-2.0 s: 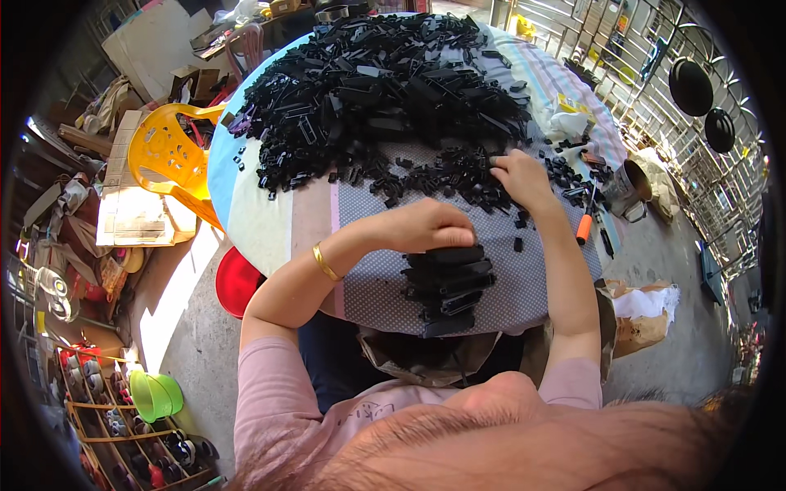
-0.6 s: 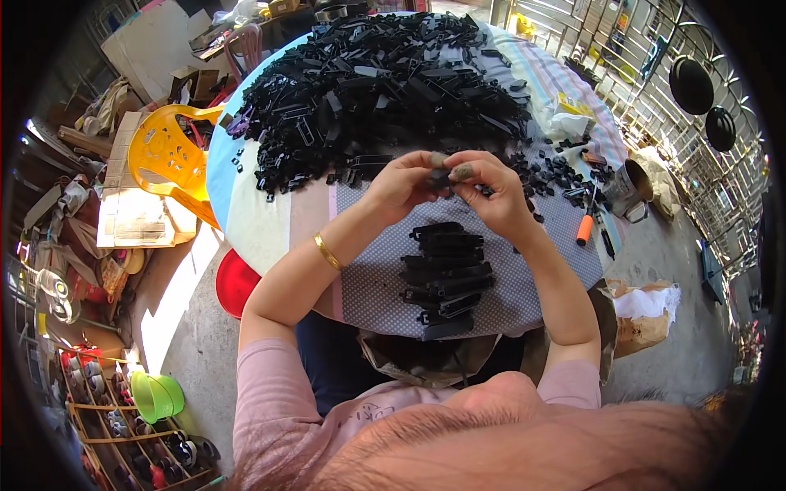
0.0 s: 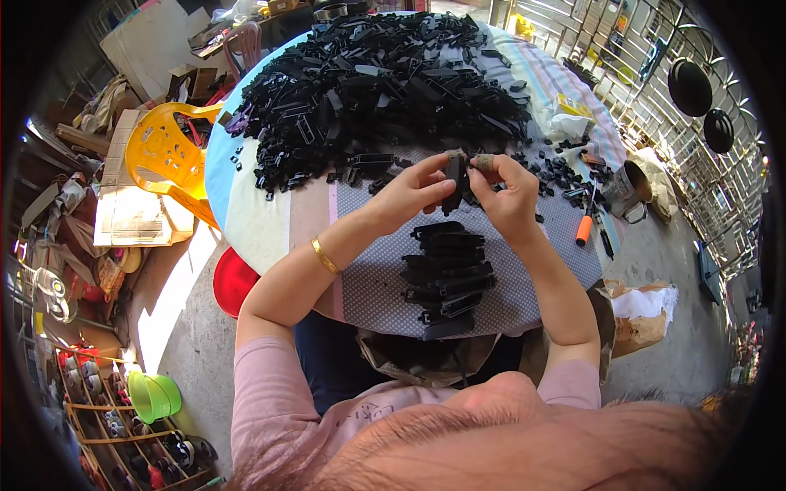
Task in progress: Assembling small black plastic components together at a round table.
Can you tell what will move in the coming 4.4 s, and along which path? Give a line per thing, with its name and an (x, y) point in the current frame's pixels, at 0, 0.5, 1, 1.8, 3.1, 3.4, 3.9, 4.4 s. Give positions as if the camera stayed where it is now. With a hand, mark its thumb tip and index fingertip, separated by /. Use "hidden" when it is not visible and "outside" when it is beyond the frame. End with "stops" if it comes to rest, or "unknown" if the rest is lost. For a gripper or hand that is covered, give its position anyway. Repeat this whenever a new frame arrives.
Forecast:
long black plastic shell: (453, 184) (453, 176) (452, 182) (422, 180) (438, 183) (439, 189) (430, 182) hidden
left hand: (451, 182)/(457, 164) (451, 180)/(449, 172) (448, 184)/(444, 192) (425, 152)/(441, 165) (428, 153)/(443, 162) (441, 164)/(443, 172) (434, 161)/(426, 161) (465, 224)/(469, 221)
right hand: (471, 172)/(475, 164) (461, 188)/(469, 191) (453, 201)/(463, 202) (496, 153)/(494, 142) (456, 176)/(457, 169) (450, 193)/(458, 188) (435, 221)/(446, 209) (507, 172)/(512, 165)

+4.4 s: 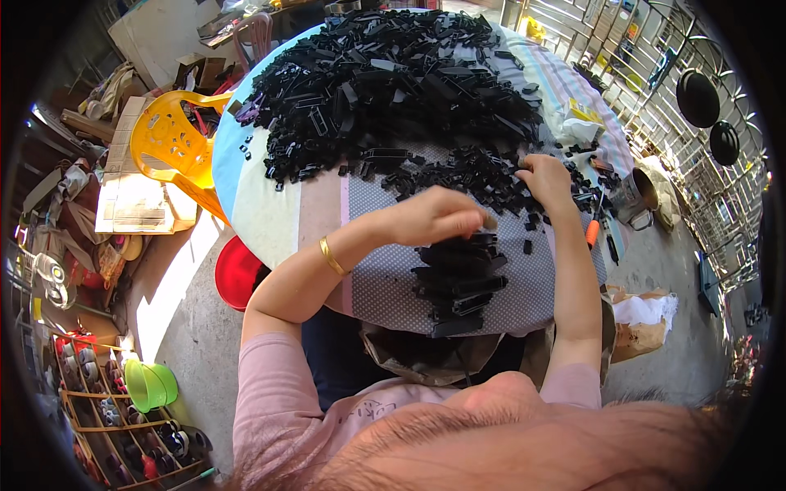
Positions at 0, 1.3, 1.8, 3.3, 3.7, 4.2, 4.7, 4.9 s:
long black plastic shell: hidden (465, 184) (464, 178) (443, 175) (452, 175) (454, 179) (448, 181) (446, 177)
left hand: (479, 223)/(481, 220) (461, 175)/(473, 170) (463, 176)/(461, 167) (437, 153)/(452, 162) (445, 154)/(456, 163) (455, 164)/(449, 165) (446, 154)/(437, 151) (454, 165)/(451, 156)
right hand: (517, 174)/(522, 167) (480, 170)/(479, 157) (473, 185)/(480, 187) (491, 160)/(495, 150) (466, 180)/(472, 173) (460, 193)/(470, 191) (452, 209)/(455, 198) (475, 184)/(470, 171)

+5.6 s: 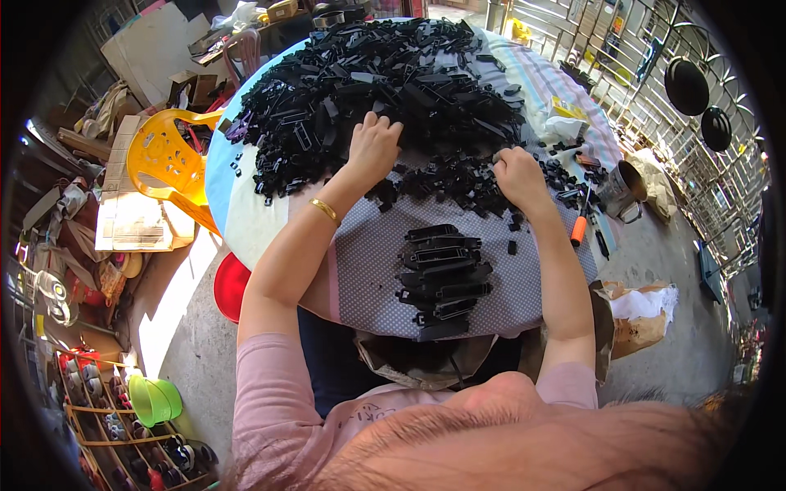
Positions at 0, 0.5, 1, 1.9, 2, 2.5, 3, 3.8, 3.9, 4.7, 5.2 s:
long black plastic shell: hidden (437, 155) (447, 178) (439, 189) (442, 187) (447, 180) (418, 180) (437, 188) stops
left hand: (391, 145)/(395, 128) (437, 162)/(433, 148) (439, 171)/(449, 167) (440, 169)/(453, 172) (441, 171)/(446, 174) (445, 179)/(438, 187) (422, 153)/(435, 167) (433, 168)/(447, 174) (434, 169)/(447, 174) (430, 162)/(441, 167) (437, 165)/(436, 170)
right hand: (495, 163)/(497, 160) (464, 165)/(463, 156) (466, 162)/(467, 157) (456, 175)/(463, 173) (455, 178)/(463, 178) (452, 197)/(458, 197) (490, 164)/(493, 156) (484, 175)/(485, 165) (484, 175)/(484, 165) (453, 173)/(456, 170) (448, 192)/(454, 187)

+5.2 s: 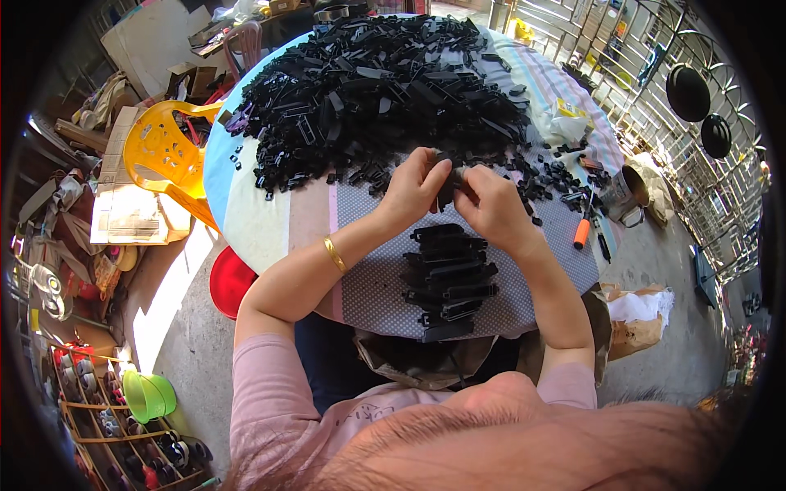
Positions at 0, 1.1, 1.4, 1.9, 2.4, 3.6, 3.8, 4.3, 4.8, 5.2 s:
long black plastic shell: (446, 185) (467, 293) stops
long black plastic shell: hidden hidden hidden (430, 165) (438, 172) (459, 179) (457, 180) (439, 173) (435, 182) (447, 185)
left hand: (446, 164)/(444, 168) (451, 179)/(453, 182) (391, 145)/(395, 125) (426, 146)/(432, 138) (442, 157)/(457, 157) (454, 181)/(451, 181) (451, 185)/(445, 188) (431, 150)/(447, 158) (435, 156)/(452, 171) (440, 164)/(453, 171)
right hand: (457, 192)/(463, 187) (500, 164)/(504, 157) (497, 167)/(504, 165) (476, 160)/(469, 146) (472, 166)/(467, 157) (462, 193)/(469, 193) (460, 201)/(465, 201) (506, 164)/(510, 161) (511, 173)/(506, 160) (464, 176)/(467, 169)

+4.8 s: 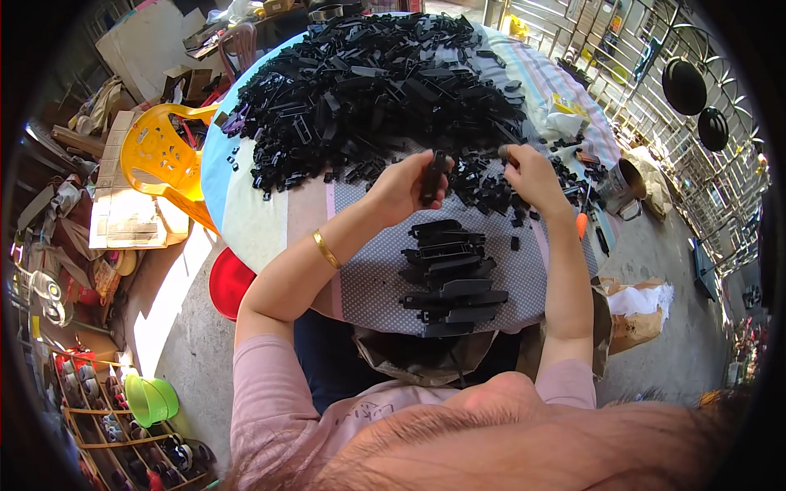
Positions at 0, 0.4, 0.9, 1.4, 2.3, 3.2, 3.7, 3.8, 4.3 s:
long black plastic shell: (432, 178) (443, 181) (443, 187) (445, 184) (456, 261) (456, 261) (456, 261) (456, 261) hidden
long black plastic shell: hidden hidden hidden hidden hidden (433, 158) (443, 176) stops
left hand: (431, 152)/(448, 167) (437, 161)/(450, 167) (442, 157)/(447, 172) (448, 166)/(440, 171) (444, 180)/(445, 183) (423, 143)/(438, 137) (444, 162)/(447, 160) (444, 162)/(444, 162) (441, 151)/(434, 152)
right hand: (508, 169)/(503, 155) (460, 172)/(463, 165) (452, 184)/(462, 180) (451, 201)/(461, 197) (480, 167)/(481, 158) (463, 162)/(467, 150) (452, 188)/(460, 183) (449, 190)/(458, 187) (437, 200)/(450, 196)

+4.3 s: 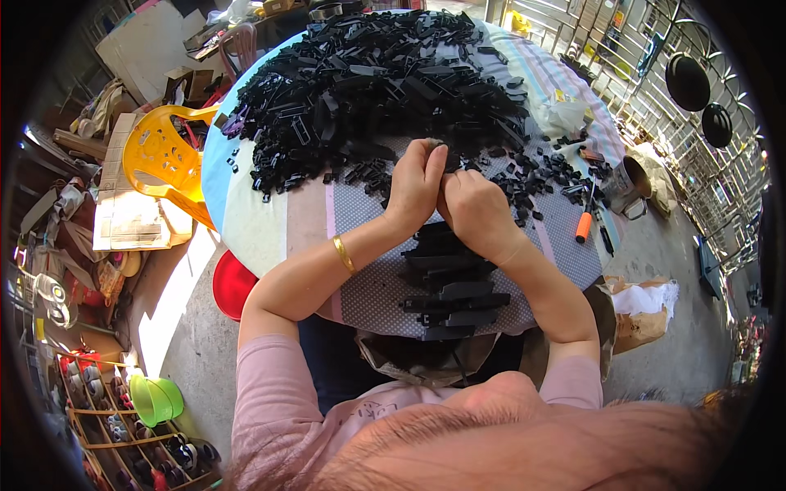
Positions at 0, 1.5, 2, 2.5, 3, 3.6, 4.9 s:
long black plastic shell: (442, 176) (452, 178) (453, 173) (457, 167) (420, 171) (388, 245) (388, 245)
left hand: (441, 150)/(435, 152) (445, 169)/(460, 163) (449, 172)/(447, 176) (453, 168)/(448, 170) (431, 150)/(442, 156) (426, 173)/(434, 165) (445, 166)/(445, 166)
right hand: (438, 201)/(451, 196) (469, 159)/(473, 154) (456, 185)/(466, 184) (454, 182)/(465, 183) (480, 179)/(484, 169) (489, 187)/(491, 175) (454, 185)/(461, 180)

